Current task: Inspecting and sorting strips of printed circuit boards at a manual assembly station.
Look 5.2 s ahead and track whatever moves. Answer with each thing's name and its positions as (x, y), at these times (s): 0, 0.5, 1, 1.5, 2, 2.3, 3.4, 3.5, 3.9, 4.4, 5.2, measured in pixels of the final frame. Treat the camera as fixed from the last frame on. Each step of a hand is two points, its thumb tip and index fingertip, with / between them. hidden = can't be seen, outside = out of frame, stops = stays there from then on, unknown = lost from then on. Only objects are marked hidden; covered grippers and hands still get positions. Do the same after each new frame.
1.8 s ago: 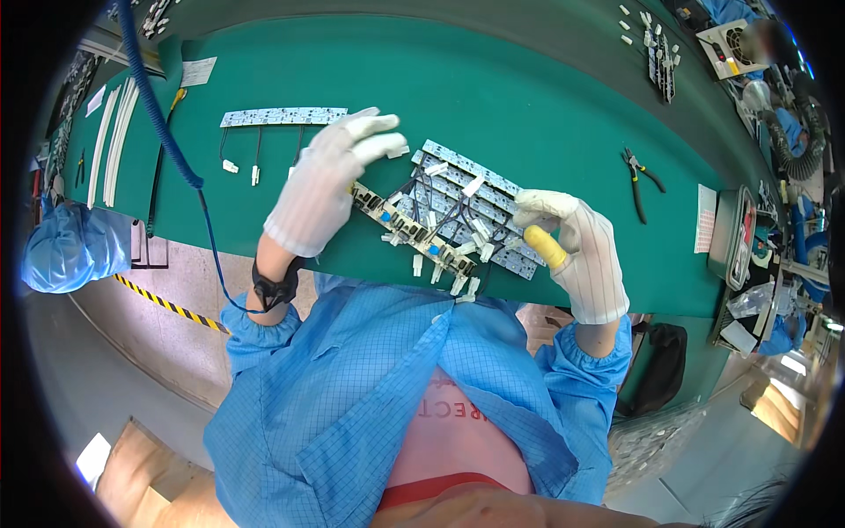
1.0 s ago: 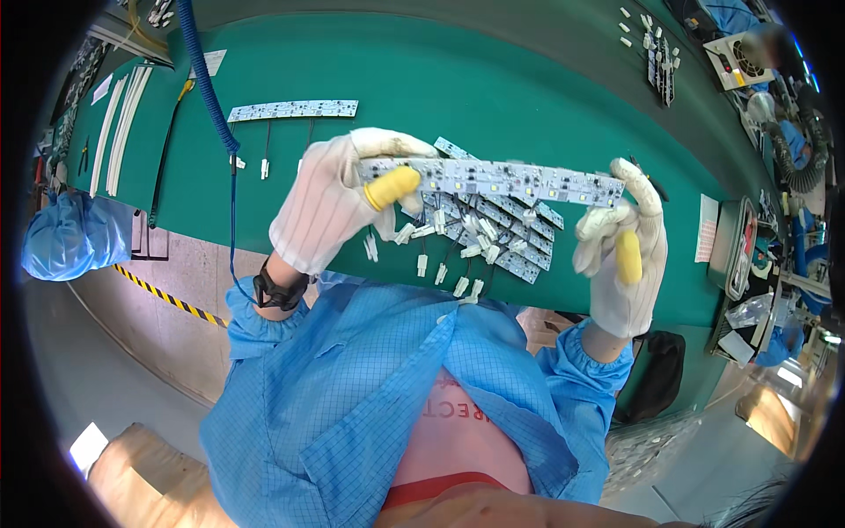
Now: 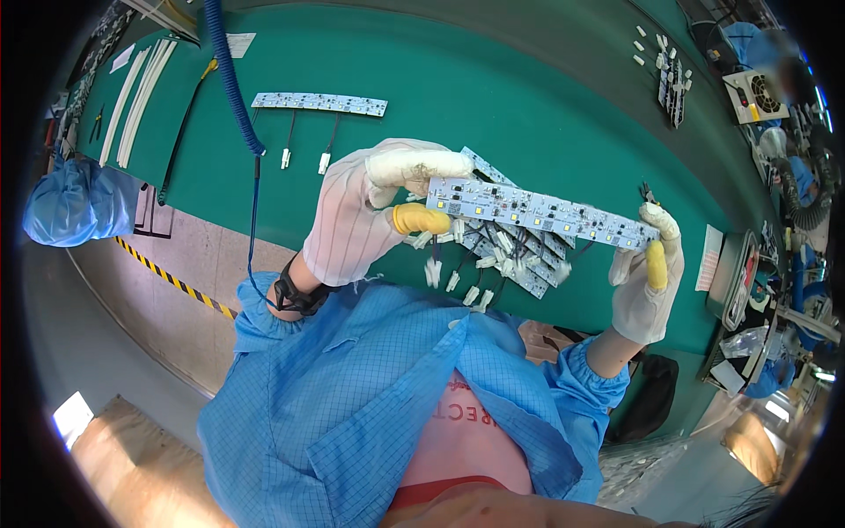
long LED circuit board strip with wires: (544, 213) (543, 207) (545, 208) (526, 206) (528, 206) (528, 207) (509, 188) (510, 189) (505, 188) (513, 189) (494, 175)
left hand: (451, 233)/(450, 168) (415, 213)/(426, 139) (407, 196)/(409, 126) (382, 135)/(384, 107) (378, 160)/(370, 110) (423, 214)/(423, 146) (401, 156)/(398, 105) (392, 134)/(392, 100) (368, 128)/(372, 98) (397, 152)/(406, 144) (378, 135)/(413, 120)
right hand: (668, 254)/(643, 206) (652, 258)/(636, 210) (659, 279)/(627, 214) (646, 276)/(610, 218) (632, 257)/(614, 212) (637, 235)/(616, 196) (622, 251)/(607, 207) (617, 261)/(601, 210) (623, 260)/(595, 203) (620, 213)/(593, 217) (613, 226)/(593, 184)

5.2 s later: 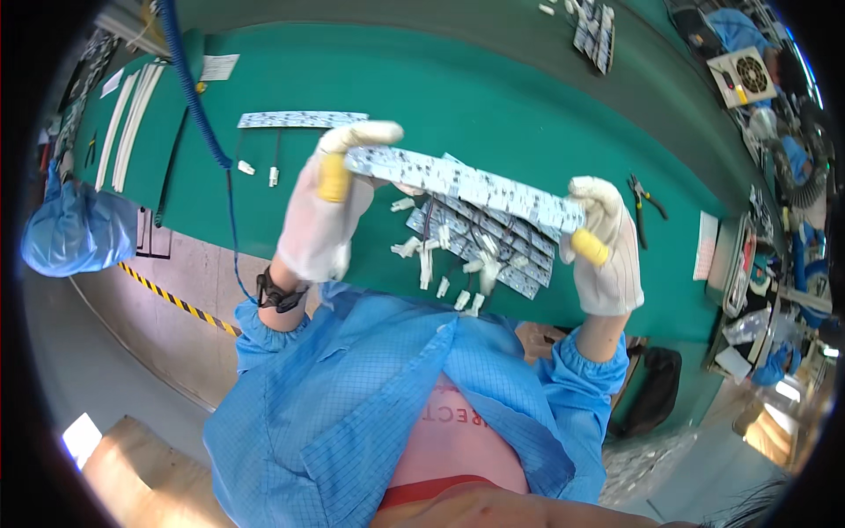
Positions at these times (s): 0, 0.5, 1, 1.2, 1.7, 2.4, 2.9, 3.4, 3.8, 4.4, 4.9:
long LED circuit board strip with wires: (469, 183) (299, 89) stops
bunch of wired circuit board strips: (594, 34) (594, 34) (585, 17) (577, 37) (533, 159) hidden hidden hidden hidden hidden hidden
short LED circuit board strip with wires: hidden hidden hidden hidden hidden (575, 102) (549, 127) (560, 141) (563, 135) (579, 137) (556, 131)
left hand: (357, 151)/(392, 134) (276, 92)/(274, 62) (489, 191)/(496, 180) (481, 177)/(490, 166) (324, 136)/(355, 109) (475, 53)/(464, 6) (498, 137)/(502, 105) (483, 176)/(489, 119) (477, 157)/(490, 105) (464, 110)/(459, 76) (483, 152)/(491, 95)
right hand: (597, 226)/(577, 184) (568, 149)/(584, 114) (559, 37)/(582, 24) (581, 76)/(579, 46) (569, 206)/(546, 165) (584, 143)/(591, 126) (603, 160)/(593, 133) (627, 175)/(611, 149) (632, 182)/(616, 153) (649, 196)/(611, 147) (614, 169)/(603, 140)

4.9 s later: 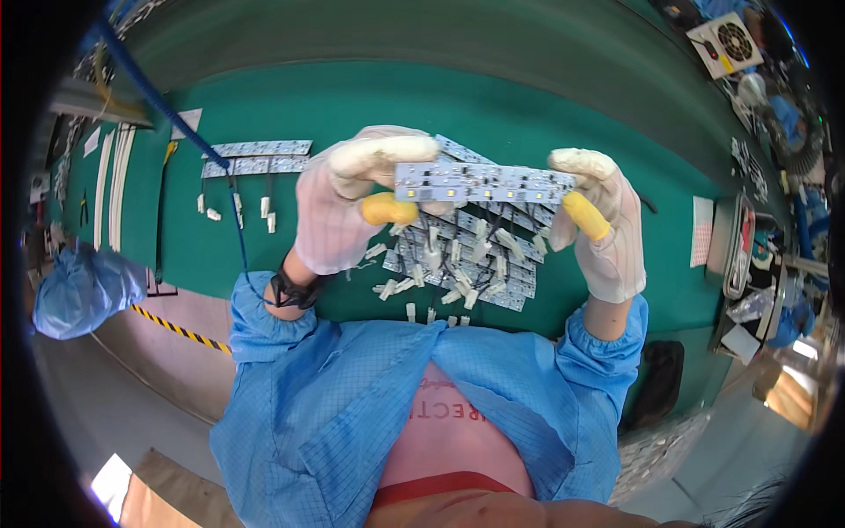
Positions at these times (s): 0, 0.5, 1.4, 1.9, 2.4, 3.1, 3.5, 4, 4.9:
short LED circuit board strip with wires: (485, 183) (484, 176) (491, 170) (477, 166) (265, 134) stops
long LED circuit board strip with wires: hidden hidden hidden hidden (499, 184) (447, 152) (434, 140) (492, 159) (477, 155)
left hand: (416, 213)/(420, 143) (419, 198)/(420, 125) (411, 155)/(421, 141) (387, 151)/(384, 130) (225, 129)/(233, 116) (391, 185)/(406, 130) (395, 198)/(392, 136) (373, 173)/(373, 115) (364, 175)/(367, 116)
right hand: (570, 194)/(558, 158) (569, 193)/(560, 161) (570, 176)/(552, 178) (563, 192)/(537, 179) (569, 193)/(567, 167) (596, 170)/(584, 153) (611, 192)/(592, 148) (607, 206)/(589, 163) (599, 190)/(580, 157)

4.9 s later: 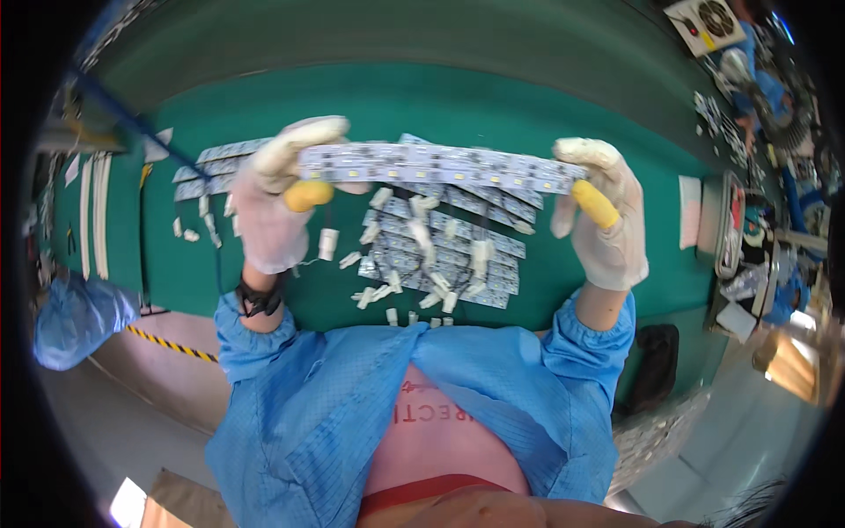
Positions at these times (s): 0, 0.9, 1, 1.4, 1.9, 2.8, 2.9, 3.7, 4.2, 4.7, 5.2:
long LED circuit board strip with wires: (444, 165) (431, 157) (435, 153) (426, 152) (442, 160) (430, 149) (418, 132) (256, 132) stops
long LED circuit board strip with wires: hidden hidden hidden hidden hidden hidden hidden (481, 209) (475, 225) (450, 227) (446, 227)
left hand: (332, 188)/(333, 123) (331, 180)/(339, 117) (336, 143)/(335, 99) (319, 158)/(326, 99) (311, 131)/(326, 120) (308, 137)/(333, 117) (314, 129)/(348, 98) (284, 256)/(319, 120) (377, 269)/(366, 193) (331, 247)/(329, 181) (306, 198)/(306, 153)
right hand: (582, 186)/(562, 150) (578, 186)/(555, 144) (579, 192)/(555, 151) (557, 161)/(541, 138) (564, 193)/(542, 191) (575, 169)/(543, 149) (569, 174)/(539, 136) (625, 238)/(612, 198) (610, 231)/(587, 191) (600, 245)/(582, 193) (604, 296)/(556, 217)

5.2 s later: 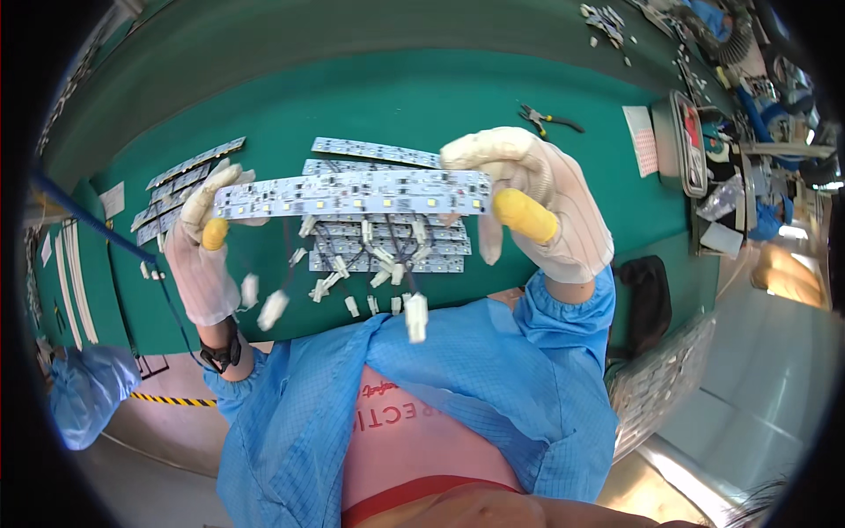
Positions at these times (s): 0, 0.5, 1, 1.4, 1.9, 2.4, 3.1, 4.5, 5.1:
long LED circuit board strip with wires: (351, 193) (349, 186) (341, 190) (333, 175) (341, 171) (335, 173) (345, 176) (190, 152) (190, 152)
left hand: (233, 205)/(231, 166) (234, 222)/(221, 171) (271, 247)/(251, 193) (237, 200)/(224, 154) (228, 186)/(226, 149) (223, 197)/(219, 159) (232, 215)/(241, 162) (239, 250)/(260, 171) (251, 243)/(242, 188)
right hand: (514, 210)/(457, 153) (501, 175)/(471, 140) (485, 141)/(466, 123) (475, 168)/(460, 136) (482, 192)/(454, 132) (466, 153)/(444, 128) (492, 182)/(449, 157) (530, 154)/(502, 117) (508, 146)/(489, 125)

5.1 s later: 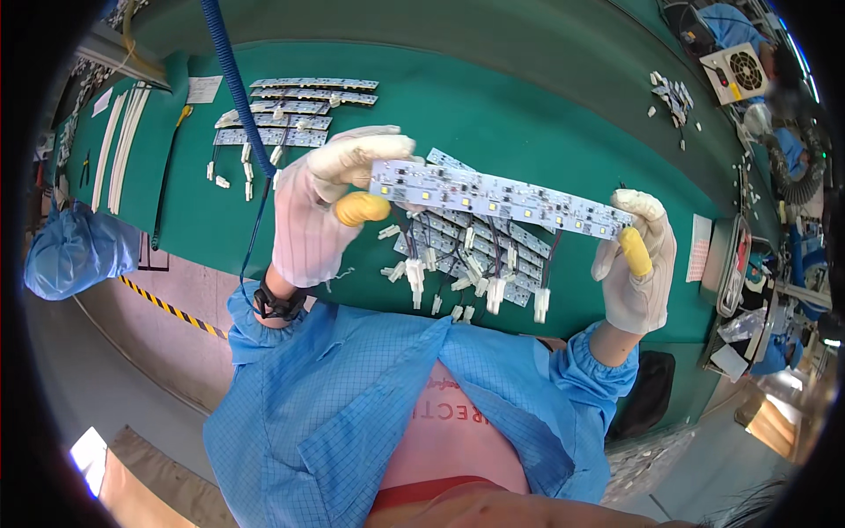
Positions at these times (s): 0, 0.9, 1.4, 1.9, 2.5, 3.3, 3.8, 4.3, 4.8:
long LED circuit board strip with wires: (502, 197) (488, 195) (485, 186) (481, 185) (468, 170) (482, 174) (480, 184) (462, 165) (326, 71)
left hand: (395, 203)/(395, 146) (349, 143)/(347, 116) (348, 160)/(344, 115) (385, 217)/(389, 130) (361, 174)/(370, 117) (373, 158)/(383, 134) (351, 128)/(373, 117) (346, 138)/(377, 111) (262, 63)/(268, 43)
right hand: (632, 223)/(616, 198) (632, 278)/(590, 202) (607, 241)/(595, 191) (599, 203)/(586, 171) (596, 213)/(582, 174) (600, 193)/(577, 180) (589, 225)/(572, 215) (586, 214)/(563, 179) (550, 225)/(551, 204)

